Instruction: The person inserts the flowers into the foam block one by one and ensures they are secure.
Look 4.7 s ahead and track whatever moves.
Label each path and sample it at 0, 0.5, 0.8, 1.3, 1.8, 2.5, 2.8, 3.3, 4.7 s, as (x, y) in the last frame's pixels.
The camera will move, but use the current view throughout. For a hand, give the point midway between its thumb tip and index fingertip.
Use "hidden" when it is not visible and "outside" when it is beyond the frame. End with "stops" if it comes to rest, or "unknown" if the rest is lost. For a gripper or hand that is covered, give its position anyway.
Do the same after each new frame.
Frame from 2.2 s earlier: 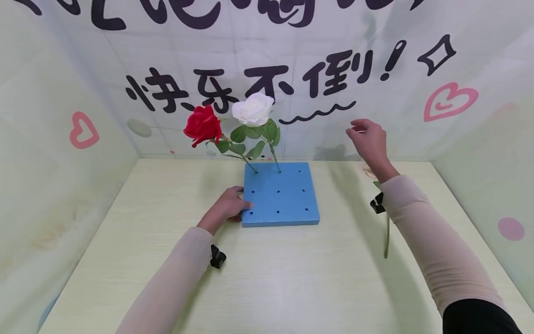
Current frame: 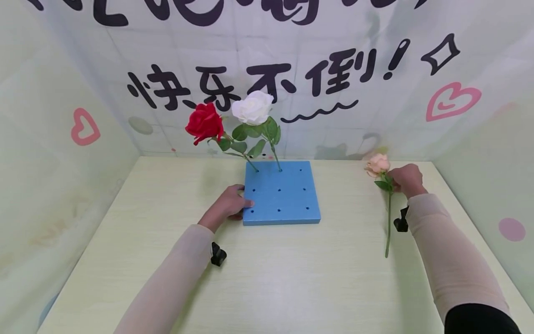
peach rose with green stem: (390, 192) (390, 191) (389, 191) (389, 189) (392, 189) (394, 182) (392, 174) (389, 158) (362, 133)
right hand: (379, 177) (378, 182) (379, 184) (380, 184) (382, 183) (382, 170) (378, 158) (373, 146) (346, 120)

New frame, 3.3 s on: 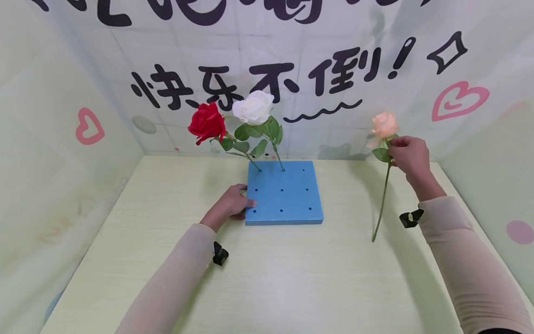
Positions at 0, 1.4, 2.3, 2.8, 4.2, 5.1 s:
peach rose with green stem: (390, 162) (360, 136) (337, 120) (326, 118) (315, 120) (310, 124)
right hand: (377, 146) (349, 119) (332, 106) (322, 103) (308, 103) (301, 108)

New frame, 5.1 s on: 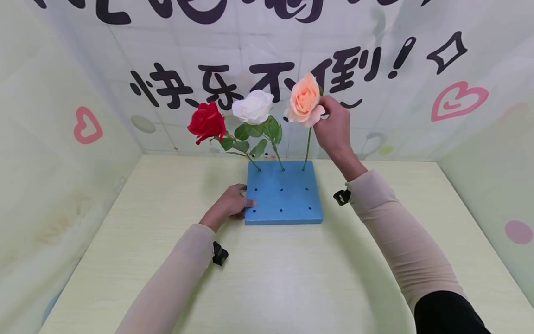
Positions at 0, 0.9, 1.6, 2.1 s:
peach rose with green stem: (310, 123) (302, 130) (294, 133) (294, 133)
right hand: (302, 107) (292, 116) (284, 120) (282, 121)

